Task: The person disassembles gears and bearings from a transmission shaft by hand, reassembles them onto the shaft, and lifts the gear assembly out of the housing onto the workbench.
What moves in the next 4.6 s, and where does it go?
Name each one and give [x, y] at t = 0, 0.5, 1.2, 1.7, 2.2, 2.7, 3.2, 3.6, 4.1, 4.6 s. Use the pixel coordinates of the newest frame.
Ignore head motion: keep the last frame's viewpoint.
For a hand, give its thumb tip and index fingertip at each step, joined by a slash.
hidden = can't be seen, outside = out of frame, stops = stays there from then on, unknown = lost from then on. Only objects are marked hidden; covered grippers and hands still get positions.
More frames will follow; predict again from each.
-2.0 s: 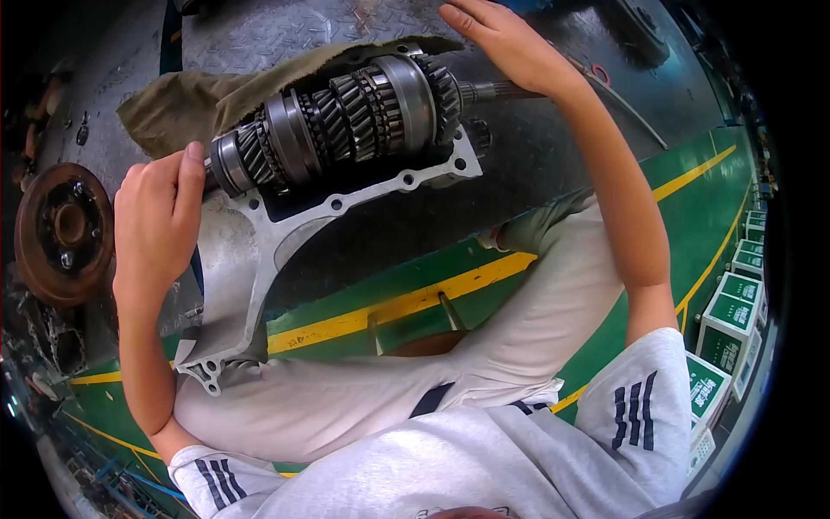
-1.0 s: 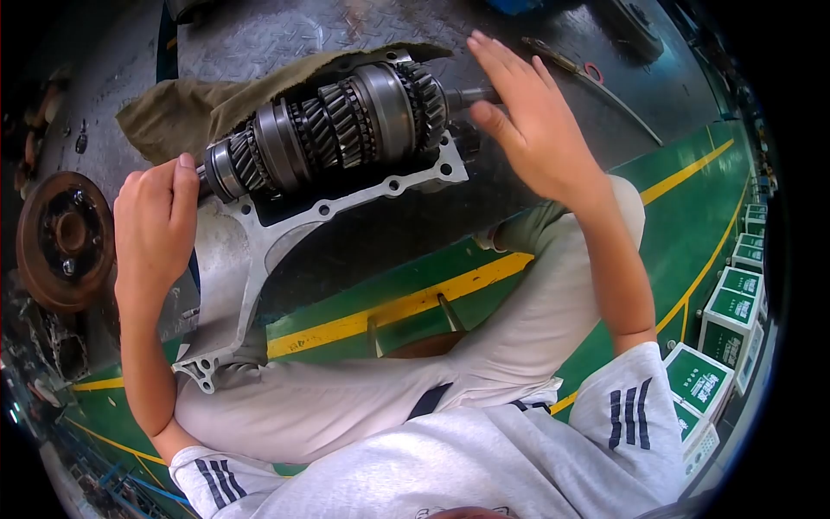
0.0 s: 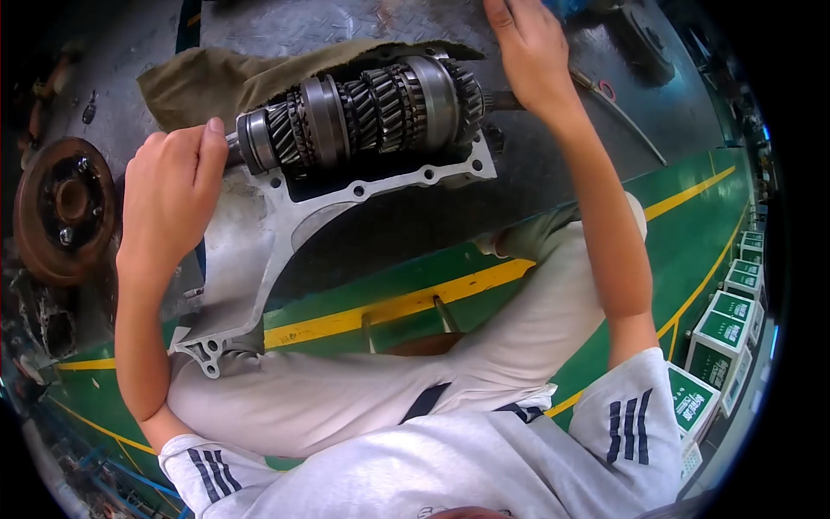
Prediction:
left hand: [218, 126]/[203, 160] [220, 128]/[204, 157] [219, 124]/[205, 153] [219, 139]/[214, 138] [203, 157]/[224, 122] [217, 145]/[216, 134] [213, 148]/[215, 134] [214, 145]/[214, 129] [220, 126]/[204, 162] [221, 129]/[204, 162]
right hand: [489, 7]/outside [489, 56]/[513, 21] [499, 178]/[533, 105] outside [506, 9]/outside [510, 123]/[522, 71] [578, 134]/[561, 92] [491, 2]/[488, 15] [474, 47]/[505, 105] [496, 70]/[505, 96]

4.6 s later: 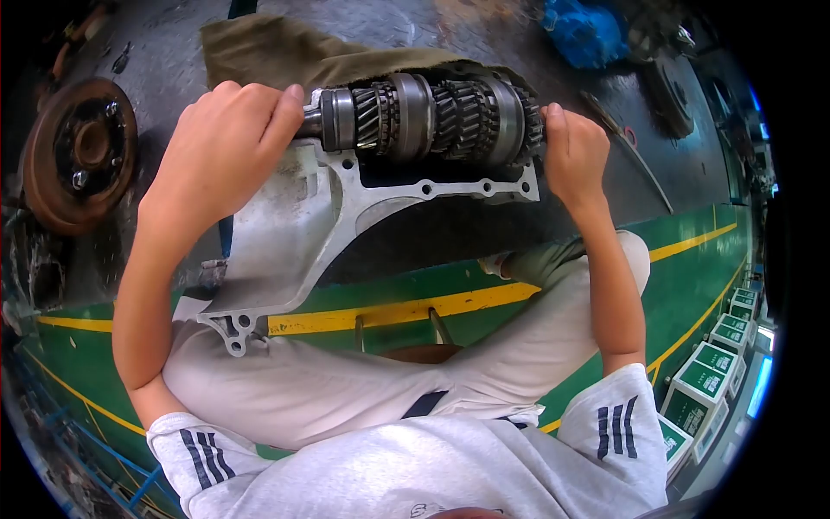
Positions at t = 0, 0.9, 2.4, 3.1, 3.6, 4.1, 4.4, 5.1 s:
aluminium gearbox housing half: [394, 173] [384, 172] [398, 176] [405, 161] stops
right hand: [550, 105]/[549, 129] [541, 130]/[550, 134] [553, 158]/[559, 148] [551, 134]/[551, 125] [554, 141]/[551, 127] [552, 137]/[544, 123] [555, 139]/[553, 123] [565, 165]/[556, 142]

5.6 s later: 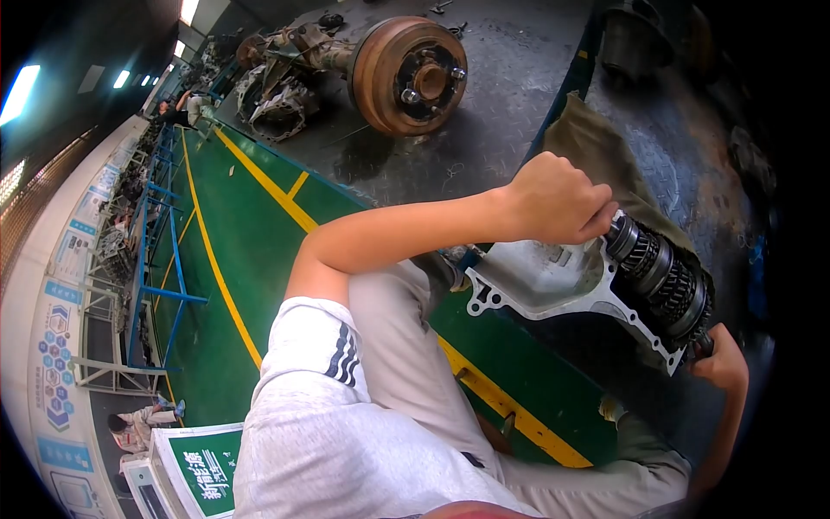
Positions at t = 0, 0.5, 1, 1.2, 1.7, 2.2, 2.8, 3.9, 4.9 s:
aluminium gearbox housing half: [621, 297] [621, 295] [626, 275] [627, 274] [638, 270] [638, 269] [636, 262] stops
main shaft with gear stack: [673, 289] [673, 288] [675, 277] [677, 276] [684, 267] [686, 268] [683, 258] stops
short input shaft with gear and bearing: [624, 237] [624, 236] [628, 220] [630, 219] [635, 215] [634, 214] [635, 208] hidden [635, 208]
left hand: [606, 209]/[579, 208] [607, 205]/[581, 205] [617, 191]/[591, 188] [618, 191]/[591, 189] [618, 190]/[590, 188] [616, 188]/[589, 187] [620, 181]/[593, 180] unknown
right hand: [694, 371]/[702, 361] [692, 367]/[702, 346] [695, 355]/[702, 345] [700, 347]/[707, 338] [714, 320]/[717, 305] [717, 317]/[722, 299] [708, 333]/[713, 321] [715, 321]/[723, 299] [715, 320]/[723, 298]

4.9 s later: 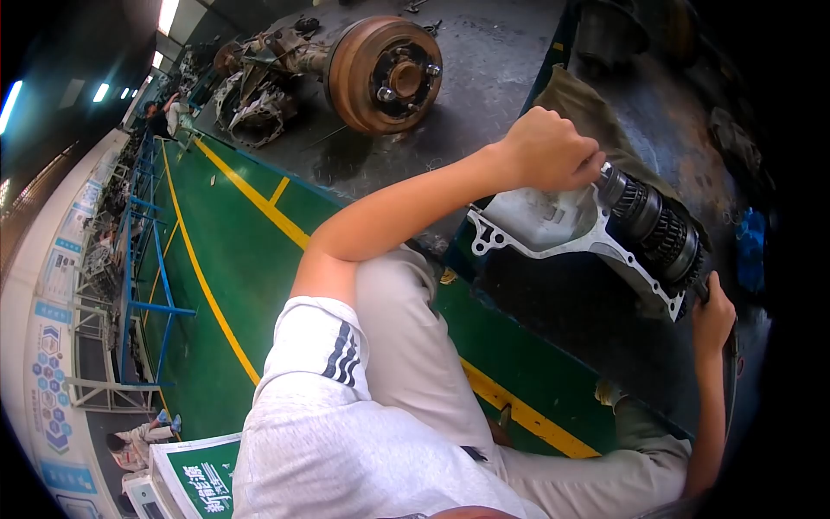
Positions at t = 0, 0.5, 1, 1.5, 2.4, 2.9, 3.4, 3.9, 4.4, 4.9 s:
aluminium gearbox housing half: [620, 240] [609, 228] [611, 201] [613, 224] [641, 233] [631, 223] [639, 229] [619, 217] [609, 246] [604, 258]
main shaft with gear stack: [667, 234] [661, 233] [668, 205] [664, 231] [669, 239] [669, 239] [659, 227] [657, 230] [651, 257] [647, 263]
short input shaft with gear and bearing: [613, 187] [604, 177] [605, 148] [599, 172] [625, 191] [625, 191] [625, 191] [624, 186] [614, 215] [607, 214]
olive green cloth: [597, 127] [597, 127] [597, 127] [597, 127] hidden [740, 319] stops
left hand: [595, 160]/[570, 160] [591, 149]/[579, 148] [596, 123]/[572, 125] [590, 142]/[575, 145] [556, 238]/[571, 197] [537, 255]/[549, 230] [574, 195]/[580, 160] [598, 158]/[588, 151] [587, 186]/[567, 181] [577, 180]/[557, 186]
right hand: [704, 293]/[711, 271] [697, 289]/[700, 290] [705, 266]/[709, 270] [696, 289]/[705, 280] unknown

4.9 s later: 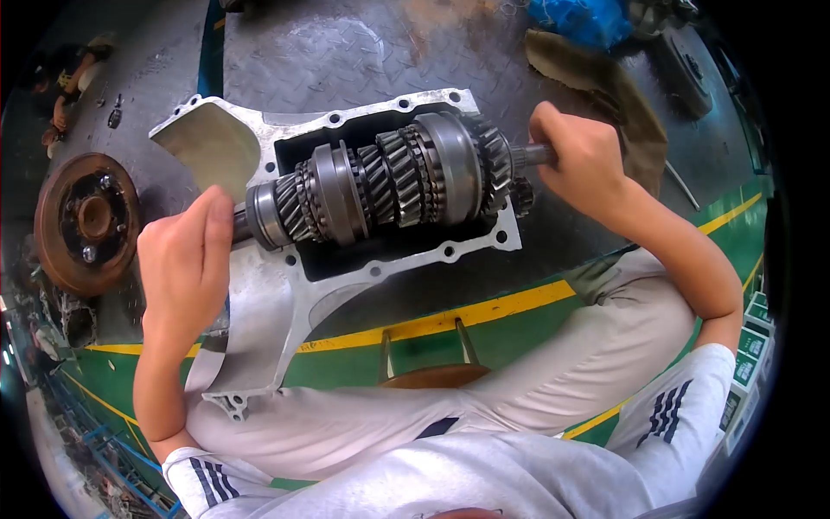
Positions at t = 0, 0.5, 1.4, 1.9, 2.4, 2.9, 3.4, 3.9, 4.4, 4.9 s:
main shaft with gear stack: [409, 178] [409, 183] [410, 189] [415, 185] [412, 181] [403, 180] [389, 181] [419, 184] stops
left hand: [222, 200]/[217, 225] [212, 209]/[220, 224] [214, 204]/[219, 225] [220, 193]/[212, 223] [226, 200]/[217, 213] [222, 204]/[217, 204] [214, 204]/[208, 206] [233, 201]/[227, 216] [235, 191]/[227, 232] [233, 192]/[223, 237]
right hand: [539, 148]/[541, 129] [556, 201]/[566, 194] [541, 158]/[549, 148] [551, 202]/[560, 201] [542, 164]/[527, 127] [543, 209]/[539, 151] [521, 214]/[530, 161] [520, 223]/[534, 165] [530, 222]/[540, 170] [529, 217]/[546, 173]

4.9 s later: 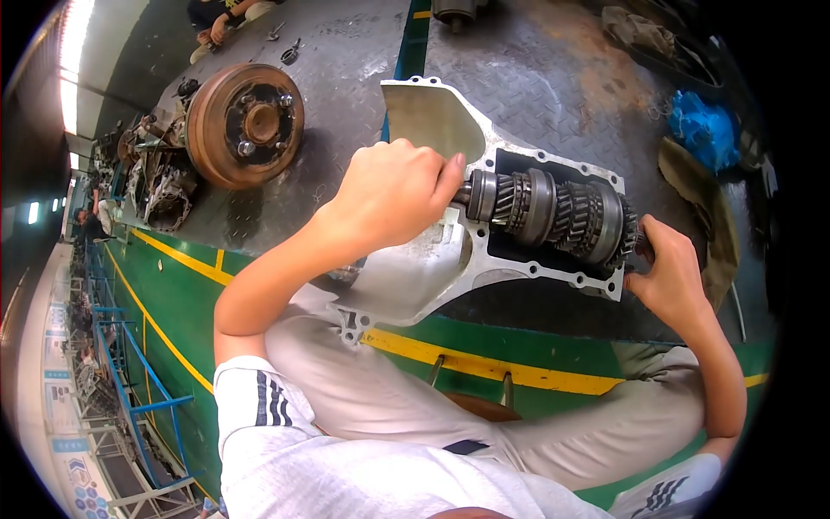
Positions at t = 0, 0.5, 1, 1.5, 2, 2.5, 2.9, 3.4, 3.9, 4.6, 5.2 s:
short input shaft with gear and bearing: [485, 196] [485, 196] [485, 196] [484, 196] [485, 192] [502, 177] [507, 181] [503, 185] [498, 180] [436, 178] [446, 210]
left hand: [455, 162]/[420, 191] [458, 162]/[420, 192] [454, 163]/[424, 187] [451, 162]/[430, 171] [460, 148]/[433, 158] [465, 118]/[439, 130] [516, 198]/[502, 141] [498, 213]/[542, 159] [491, 214]/[531, 151] [437, 213]/[466, 153] [445, 245]/[480, 182]
right hand: [629, 279]/[650, 249] [628, 277]/[649, 246] [628, 280]/[649, 249] [635, 251]/[654, 252] [632, 246]/[655, 256] stops

